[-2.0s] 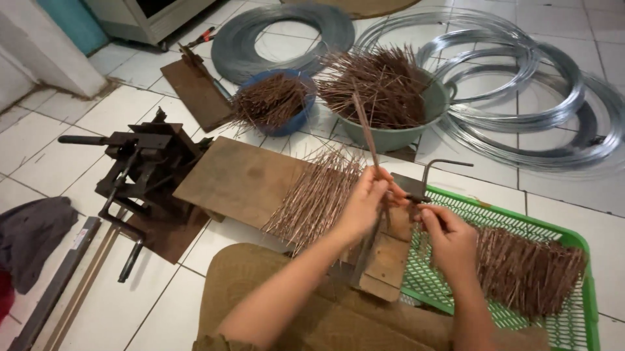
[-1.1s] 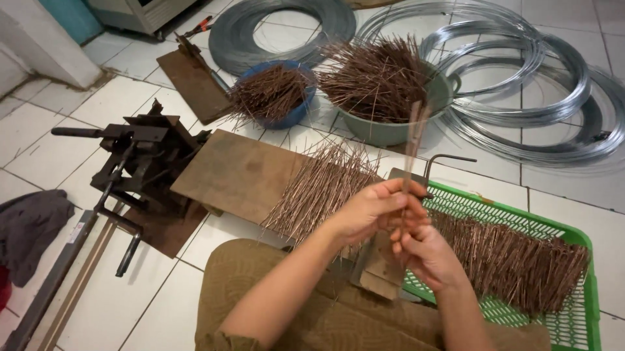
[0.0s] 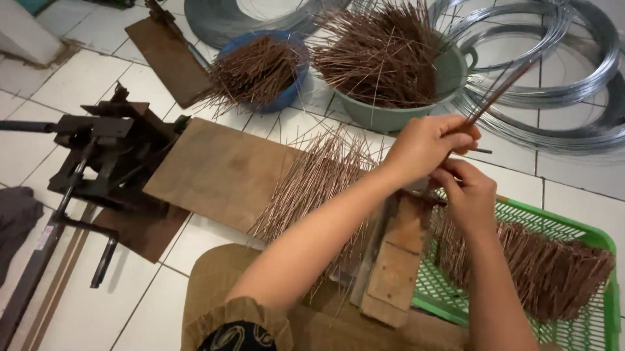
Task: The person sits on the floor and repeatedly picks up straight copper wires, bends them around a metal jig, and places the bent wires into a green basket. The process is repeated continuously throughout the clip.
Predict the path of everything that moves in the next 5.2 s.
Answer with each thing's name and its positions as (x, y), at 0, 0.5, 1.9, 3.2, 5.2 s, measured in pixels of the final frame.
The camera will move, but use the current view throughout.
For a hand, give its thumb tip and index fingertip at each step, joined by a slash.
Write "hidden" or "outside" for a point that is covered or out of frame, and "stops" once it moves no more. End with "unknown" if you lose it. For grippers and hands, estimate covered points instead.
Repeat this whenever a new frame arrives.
small bundle of copper wires: (471, 122) (448, 126) (421, 186) (425, 181) (413, 244)
L-shaped metal jig lever: (473, 149) (473, 149) (473, 149) (447, 146) hidden
left hand: (471, 140)/(478, 136) (457, 126)/(461, 121) (427, 181)/(426, 182) (418, 223)/(384, 184) (427, 218)/(383, 183)
right hand: (433, 169)/(437, 166) (429, 162)/(426, 158) (423, 165)/(426, 160) (442, 149)/(466, 143) unknown

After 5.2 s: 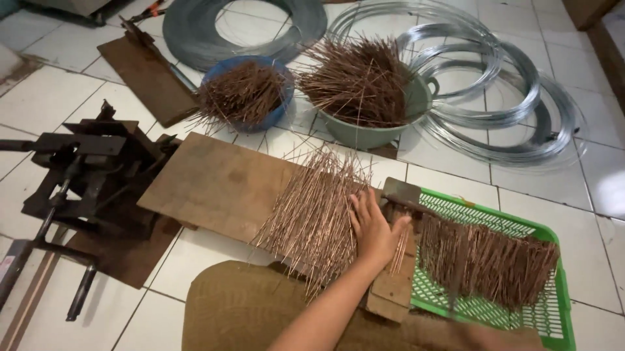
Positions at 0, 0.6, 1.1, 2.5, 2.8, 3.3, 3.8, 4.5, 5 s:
small bundle of copper wires: (400, 244) (402, 235) (409, 235) (434, 233) hidden hidden hidden hidden hidden
small bundle of copper wires: hidden hidden hidden hidden hidden hidden hidden (278, 219) (346, 145)
L-shaped metal jig lever: hidden (438, 139) (427, 163) stops
left hand: (411, 219)/(370, 191) (408, 217)/(393, 187) (417, 221)/(400, 188) (399, 213)/(383, 190) (344, 214)/(341, 200) (326, 221)/(321, 220) (327, 221)/(321, 216) (309, 209)/(308, 210) (369, 176)/(361, 163)

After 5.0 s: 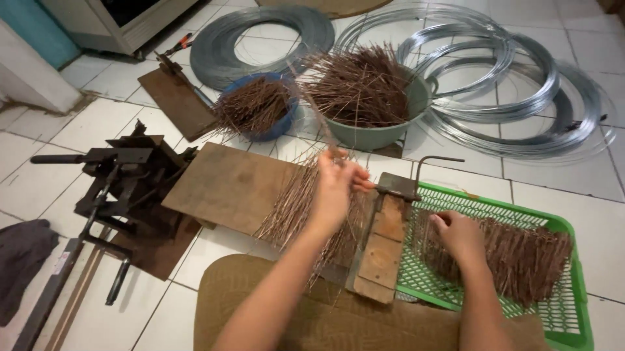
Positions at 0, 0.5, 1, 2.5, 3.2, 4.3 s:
small bundle of copper wires: (327, 137) (383, 171) (400, 204) (435, 123) (414, 147) (408, 171)
left hand: (349, 163)/(343, 153) (392, 185)/(393, 173) (405, 194)/(413, 178) (435, 132)/(442, 128) (421, 141)/(425, 141) (416, 164)/(420, 163)
right hand: (432, 218)/(438, 218) (439, 214)/(440, 213) (408, 230)/(392, 230) (409, 161)/(409, 165) (401, 167)/(403, 169) (416, 150)/(415, 165)

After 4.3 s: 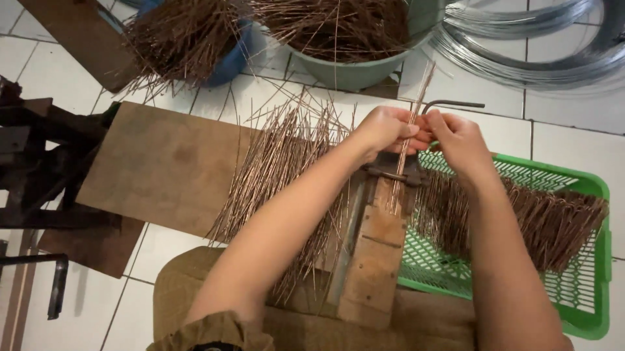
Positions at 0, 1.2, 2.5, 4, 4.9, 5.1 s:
small bundle of copper wires: (408, 139) (398, 170) (398, 176) (379, 240) (390, 240) (397, 239)
L-shaped metal jig lever: (432, 103) (432, 103) (450, 91) (444, 313) (436, 114) (436, 114)
left hand: (420, 127)/(425, 124) (414, 172)/(409, 166) (394, 214)/(353, 170) (391, 207)/(349, 170) (403, 217)/(382, 166) (413, 222)/(401, 176)
right hand: (423, 112)/(419, 131) (402, 139)/(404, 140) (442, 93)/(472, 74) outside/(439, 346) (454, 133)/(452, 136) (407, 253)/(416, 252)

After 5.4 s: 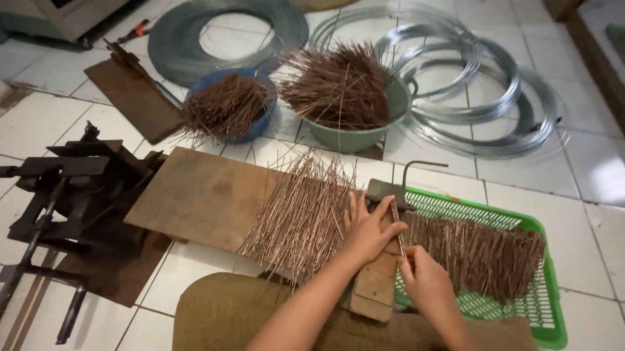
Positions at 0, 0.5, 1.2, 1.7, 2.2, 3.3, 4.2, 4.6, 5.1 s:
small bundle of copper wires: (399, 234) (407, 240) (389, 204) (433, 236) hidden hidden hidden hidden hidden
small bundle of copper wires: hidden hidden hidden hidden hidden hidden (265, 222) (218, 223) (252, 193)
left hand: (408, 222)/(393, 195) (399, 214)/(366, 185) (401, 215)/(371, 188) (376, 206)/(364, 189) (321, 180)/(317, 169) (306, 214)/(302, 215) (289, 209)/(284, 217) (262, 206)/(251, 219) (263, 193)/(257, 199)
right hand: (399, 258)/(402, 262) (407, 246)/(402, 253) (390, 213)/(387, 210) (427, 238)/(434, 243) (411, 246)/(411, 247) (396, 242)/(409, 251) (400, 240)/(406, 242) (398, 242)/(406, 240) (395, 245)/(403, 243)

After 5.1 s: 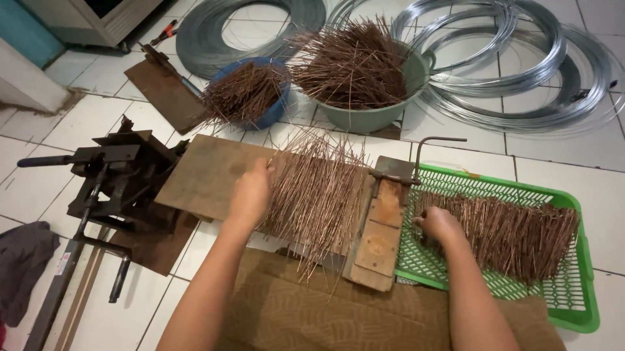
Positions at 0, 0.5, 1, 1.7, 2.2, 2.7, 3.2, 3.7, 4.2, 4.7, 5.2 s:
small bundle of copper wires: (264, 171) (285, 153) (334, 181) (345, 143) (375, 168) (365, 171) (382, 160) (363, 178) (382, 202) (412, 168) (412, 171)
left hand: (274, 170)/(269, 177) (273, 167)/(287, 167) (328, 206)/(336, 203) (372, 176)/(370, 159) (385, 183)/(389, 167) (374, 177)/(376, 163) (388, 162)/(397, 151) (362, 169)/(365, 157) (375, 175)/(386, 165) (428, 185)/(423, 151) (417, 176)/(422, 169)
right hand: (412, 223)/(421, 222) (435, 170)/(434, 165) (349, 229)/(343, 220) (418, 187)/(402, 184) (394, 198)/(373, 200) (384, 208)/(378, 199) (382, 196)/(376, 187) (393, 214)/(386, 203) (404, 214)/(383, 226) (403, 194)/(404, 204) (401, 193)/(403, 195)

